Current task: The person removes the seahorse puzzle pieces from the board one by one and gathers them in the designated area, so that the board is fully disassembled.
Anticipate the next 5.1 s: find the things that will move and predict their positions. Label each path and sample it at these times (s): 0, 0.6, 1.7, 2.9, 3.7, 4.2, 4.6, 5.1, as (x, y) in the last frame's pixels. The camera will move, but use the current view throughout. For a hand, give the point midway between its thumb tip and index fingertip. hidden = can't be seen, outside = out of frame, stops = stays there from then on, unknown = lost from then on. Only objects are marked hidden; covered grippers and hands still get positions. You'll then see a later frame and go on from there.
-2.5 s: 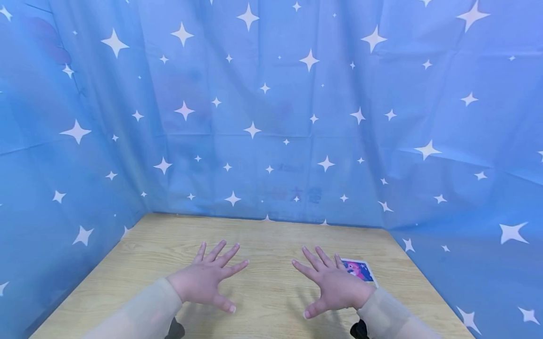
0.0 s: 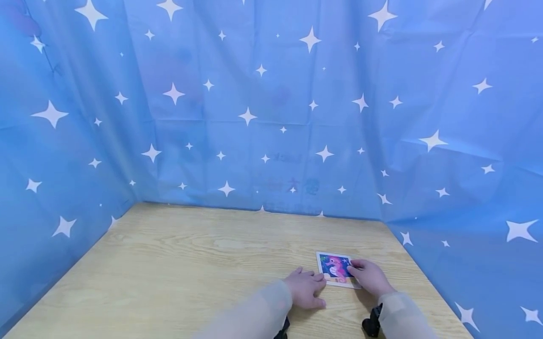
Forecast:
white seahorse puzzle board: (339, 270) (304, 272) (261, 281) stops
blue-green puzzle piece: (326, 259) (292, 262) (251, 269) stops
pink seahorse head puzzle piece: (336, 262) (303, 264) (262, 270) stops
dark blue starry puzzle piece: (344, 262) (312, 264) (272, 271) (270, 270) hidden hidden hidden hidden
right hand: (357, 265) (324, 269) (283, 284) (280, 292) (261, 267) (255, 266) stops

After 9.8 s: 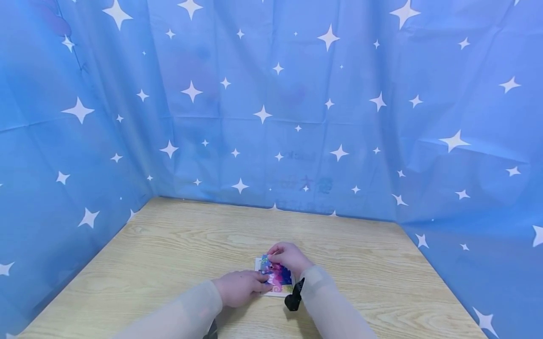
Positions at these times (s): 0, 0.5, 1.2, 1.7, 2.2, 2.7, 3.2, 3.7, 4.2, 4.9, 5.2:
blue-green puzzle piece: (266, 261) (287, 258) (312, 261) stops
right hand: (275, 258) (295, 255) (321, 258) (323, 259) (322, 259) (316, 255) (285, 256) (274, 267) (274, 269) (276, 265) (279, 265)

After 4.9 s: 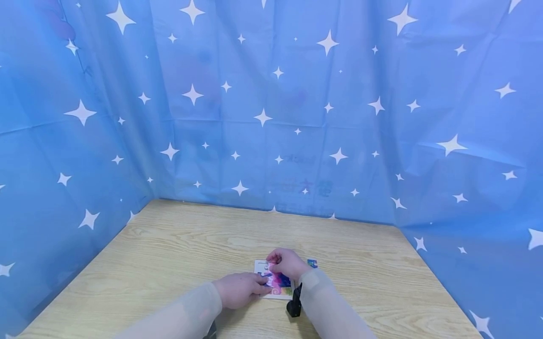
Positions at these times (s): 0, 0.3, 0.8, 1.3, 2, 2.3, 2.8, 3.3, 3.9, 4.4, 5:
pink seahorse head puzzle piece: (273, 267) (274, 267) (273, 268) (272, 268) (273, 268) (273, 267) (273, 267) (273, 267) (282, 258) (316, 261) (328, 265)
right hand: (275, 266) (278, 267) (279, 265) (280, 265) (280, 265) (280, 264) (280, 266) (280, 264) (290, 256) (325, 259) (337, 264)

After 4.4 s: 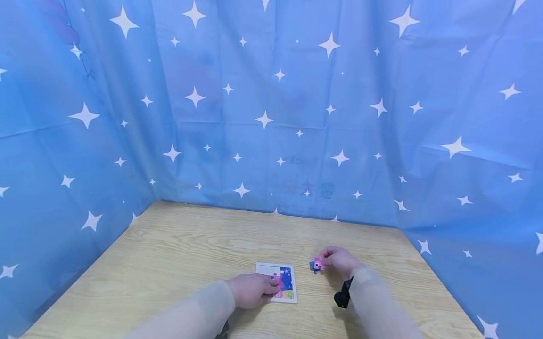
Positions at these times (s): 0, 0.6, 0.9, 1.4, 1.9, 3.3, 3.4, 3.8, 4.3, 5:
pink seahorse head puzzle piece: (318, 264) (330, 268) (334, 269) stops
right hand: (327, 262) (339, 267) (343, 268) (343, 268) (329, 261) (287, 276) stops

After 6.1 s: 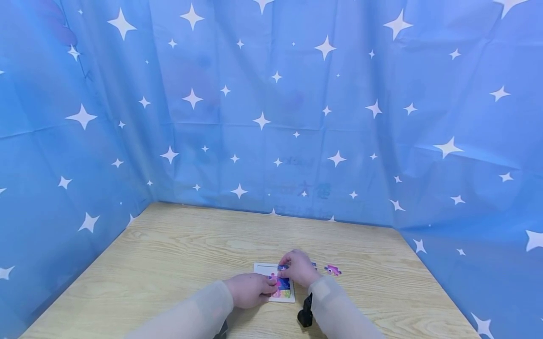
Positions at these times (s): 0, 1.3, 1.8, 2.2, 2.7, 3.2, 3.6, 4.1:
dark blue starry puzzle piece: (283, 268) (283, 269) (283, 269) (285, 268) (297, 266) (317, 265) (332, 266) (346, 269)
right hand: (285, 272) (290, 268) (291, 268) (293, 267) (307, 264) (326, 263) (341, 265) (356, 267)

